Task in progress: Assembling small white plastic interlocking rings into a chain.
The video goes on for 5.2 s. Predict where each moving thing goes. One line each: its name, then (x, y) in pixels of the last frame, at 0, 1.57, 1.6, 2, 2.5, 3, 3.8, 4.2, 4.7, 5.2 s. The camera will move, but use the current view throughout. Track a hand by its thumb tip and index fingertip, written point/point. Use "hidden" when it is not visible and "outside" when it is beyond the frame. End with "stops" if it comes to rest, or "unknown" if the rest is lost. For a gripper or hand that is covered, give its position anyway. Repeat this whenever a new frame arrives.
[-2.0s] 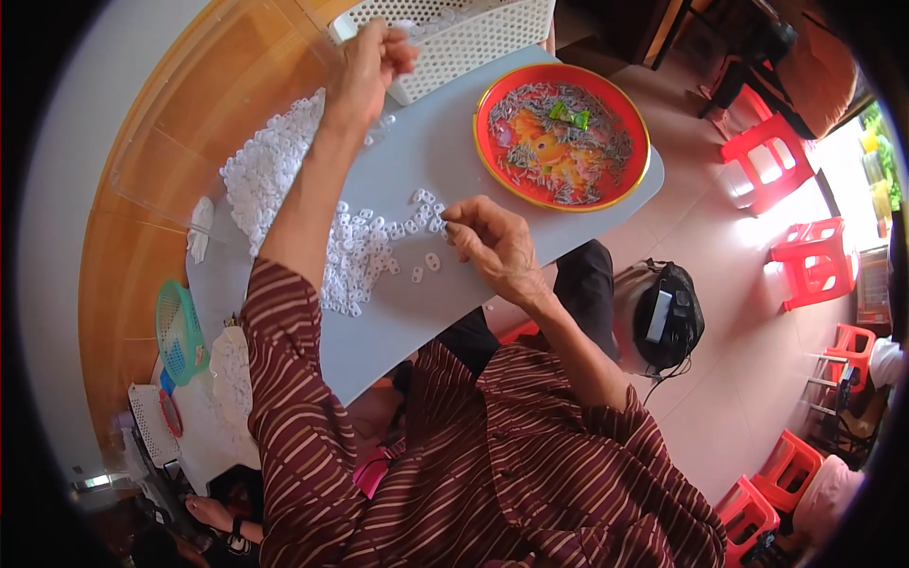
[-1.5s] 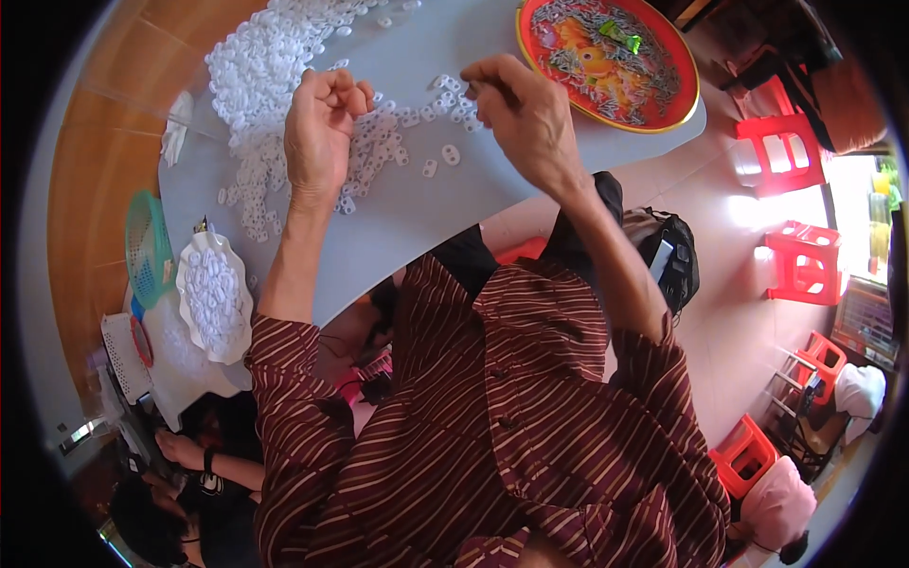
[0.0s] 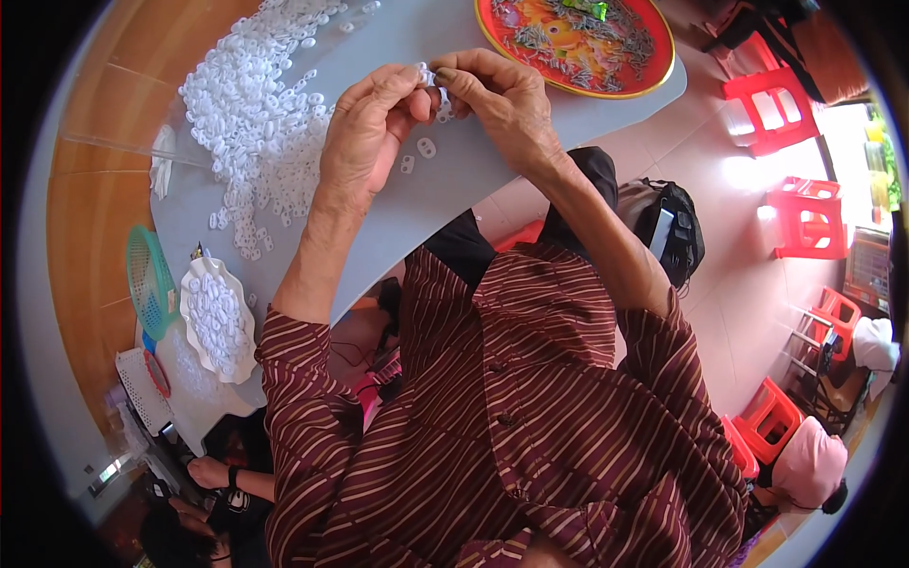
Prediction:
white plastic clasp base: (425, 74) (432, 105) (433, 106) (435, 91) (440, 95) (444, 101) (444, 93) (448, 88) (443, 87) (451, 93)
left hand: (408, 71)/(426, 87) (429, 106)/(439, 118) (428, 107)/(438, 119) (427, 95)/(441, 109) (427, 95)/(441, 108) (432, 99)/(442, 116) (445, 104)/(447, 109) (438, 100)/(443, 106) (420, 99)/(422, 100) (420, 148)/(431, 128)
right hand: (445, 71)/(437, 73) (542, 38)/(545, 34) (532, 35)/(536, 32) (505, 56)/(504, 40) (462, 89)/(453, 82) (459, 91)/(455, 76) (453, 91)/(455, 96) (460, 82)/(457, 101) (449, 88)/(449, 90) (458, 97)/(453, 95)

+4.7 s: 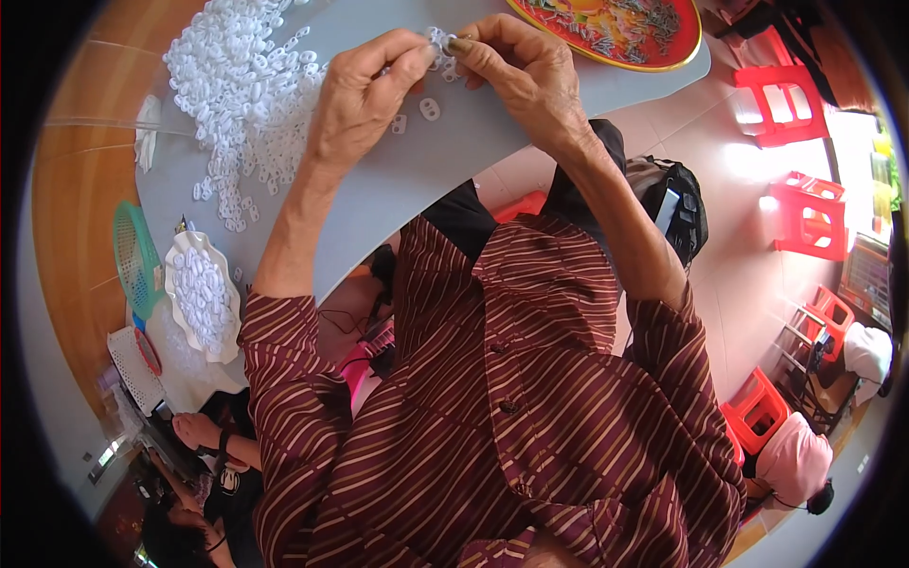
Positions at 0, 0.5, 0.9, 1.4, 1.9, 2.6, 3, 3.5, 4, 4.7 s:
white plastic clasp base: (449, 44) (457, 52) (454, 65) (450, 68) (446, 68) (448, 61) (449, 66) (452, 69) stops
white plastic clasp cover: hidden hidden (422, 54) (437, 51) (446, 51) (445, 48) (448, 60) (451, 65) (455, 74) (451, 72)
left hand: (421, 56)/(423, 58) (419, 110)/(433, 89) (408, 67)/(414, 72) (424, 51)/(430, 57) (433, 52)/(435, 58) (433, 42)/(436, 60) (434, 50)/(433, 62) (436, 55)/(433, 64) (440, 61)/(438, 68) (436, 58)/(440, 73)
right hand: (456, 45)/(455, 48) (464, 56)/(459, 53) (462, 74)/(454, 56) (457, 76)/(452, 43) (463, 74)/(455, 39) (452, 71)/(447, 36) (439, 86)/(447, 49) (440, 88)/(453, 63) (444, 92)/(463, 73) (444, 89)/(456, 70)

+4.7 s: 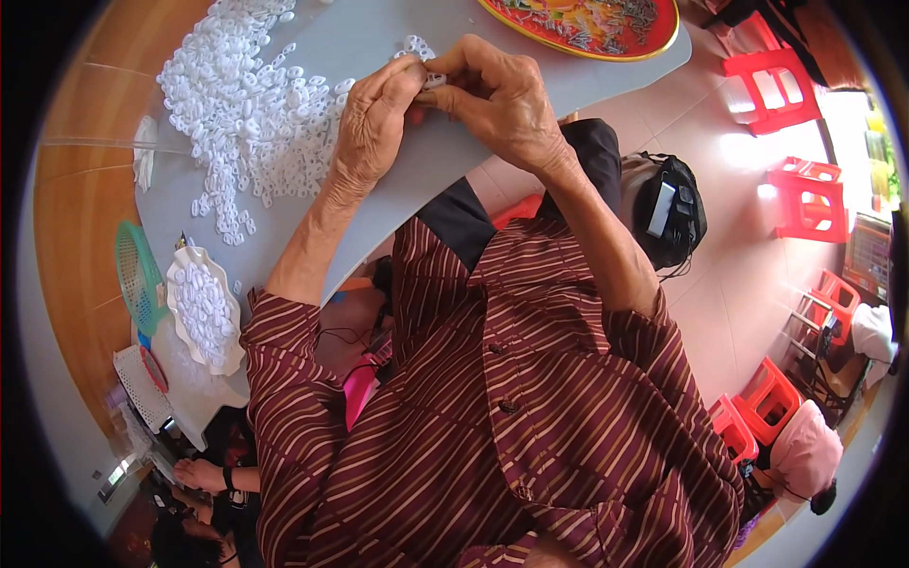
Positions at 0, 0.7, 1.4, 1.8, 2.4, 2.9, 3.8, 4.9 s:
left hand: (416, 65)/(423, 80) (419, 79)/(421, 77) (407, 70)/(416, 87) (354, 50)/(378, 72) (358, 54)/(388, 74) (267, 40)/(295, 43) (280, 65)/(312, 70) (348, 62)/(354, 60)
right hand: (427, 95)/(438, 76) (428, 103)/(440, 82) (430, 78)/(426, 70) outside (417, 39)/(413, 29) (379, 60)/(378, 59) (375, 77)/(376, 74) (364, 47)/(362, 53)

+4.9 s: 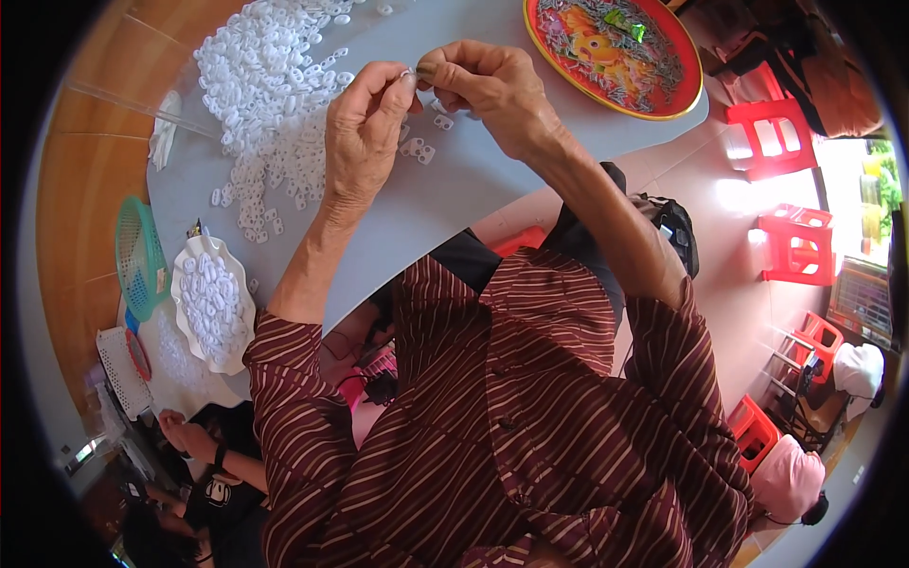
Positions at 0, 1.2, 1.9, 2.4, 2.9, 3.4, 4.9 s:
white plastic clasp base: (409, 72) (424, 103) (424, 104) (434, 97) (438, 100) (443, 110) (446, 101)
small metal pin: hidden hidden (494, 70) (441, 96) (442, 101) (445, 109) (448, 106)
left hand: (410, 79)/(412, 78) (410, 104)/(421, 99) (415, 100)/(425, 102) (427, 103)/(433, 111) (429, 109)/(438, 117) (433, 111)/(434, 116) (440, 110)/(448, 107)
right hand: (427, 67)/(419, 72) (575, 23)/(577, 21) (503, 65)/(498, 64) (451, 94)/(443, 90) (455, 102)/(447, 95) (456, 103)/(457, 84) (454, 98)/(455, 103)

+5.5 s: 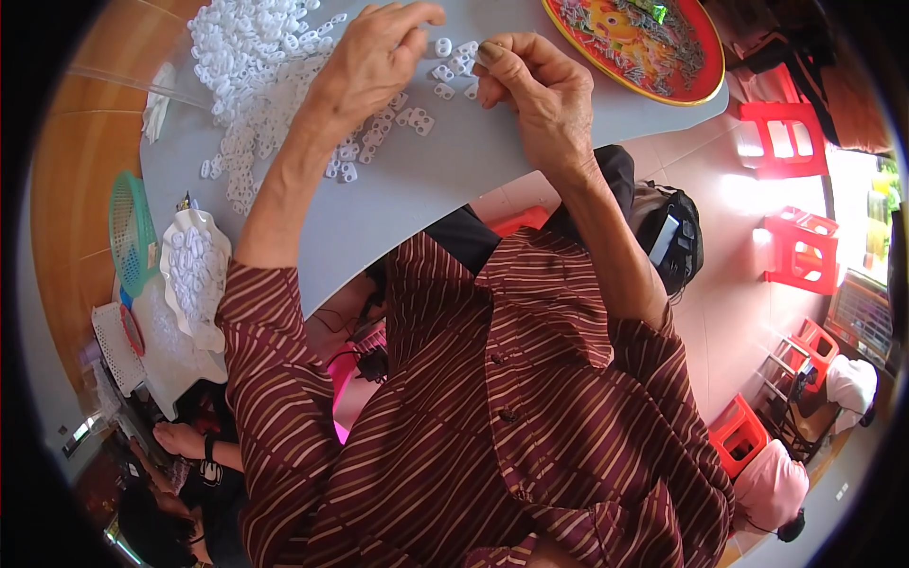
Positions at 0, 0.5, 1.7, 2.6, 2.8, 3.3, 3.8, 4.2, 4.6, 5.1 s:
white plastic clasp base: (480, 50) (467, 54) (447, 68) (459, 61) (455, 60) (460, 60) (455, 63) (453, 75) (455, 80) (456, 69)
white plastic clasp cover: (443, 47) (433, 48) (446, 51) (461, 54) (459, 56) (464, 55) (458, 59) (456, 70) (458, 77) (458, 66)
left hand: (422, 25)/(432, 13) (431, 56)/(424, 42) (426, 45)/(443, 62) (453, 55)/(454, 74) (446, 49)/(445, 67) (450, 52)/(448, 75) (444, 50)/(438, 67) (439, 53)/(436, 69) (439, 63)/(433, 76) (442, 58)/(440, 78)
right hand: (492, 51)/(481, 53) (475, 57)/(467, 56) (463, 72)/(464, 45) (468, 72)/(466, 46) (465, 74)/(463, 50) (471, 73)/(470, 45) (457, 78)/(459, 50) (443, 92)/(457, 66) (449, 92)/(463, 79) (460, 79)/(459, 64)

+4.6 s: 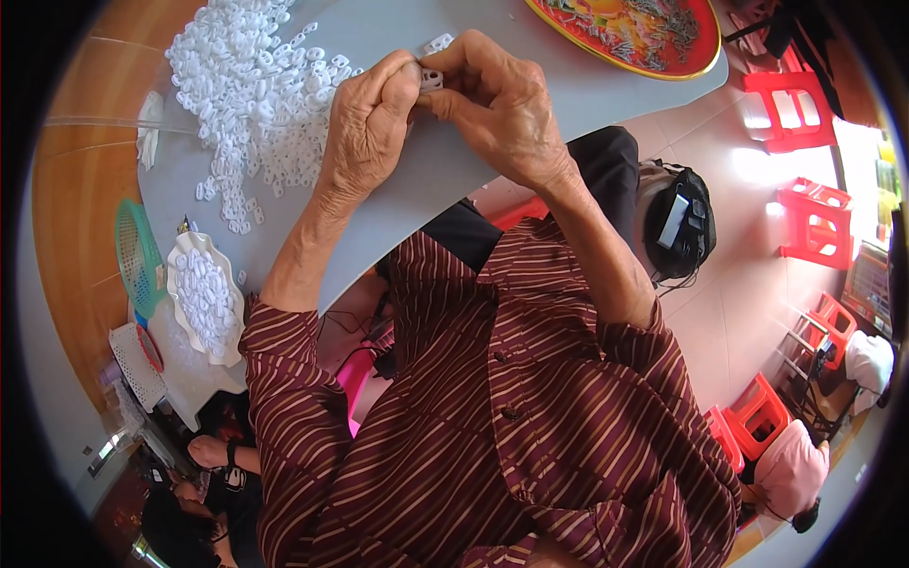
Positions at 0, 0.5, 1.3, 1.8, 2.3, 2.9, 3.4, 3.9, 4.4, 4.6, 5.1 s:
white plastic clasp base: hidden hidden hidden hidden hidden hidden hidden hidden (419, 43) (417, 54) (402, 63)
left hand: (410, 64)/(408, 77) (412, 59)/(415, 78) (447, 129)/(452, 149) (476, 110)/(475, 137) (463, 101)/(471, 123) (465, 97)/(464, 115) (452, 92)/(457, 114) (454, 91)/(457, 109) (415, 59)/(417, 64) (414, 60)/(413, 61) (400, 74)/(418, 73)
right hand: (424, 93)/(437, 77) (433, 79)/(432, 62) outside (365, 49)/(354, 38) (263, 31)/(242, 19) (322, 39)/(320, 35) (420, 24)/(411, 20) (426, 32)/(429, 26) (437, 34)/(423, 29) (437, 46)/(424, 41) (424, 62)/(421, 70)

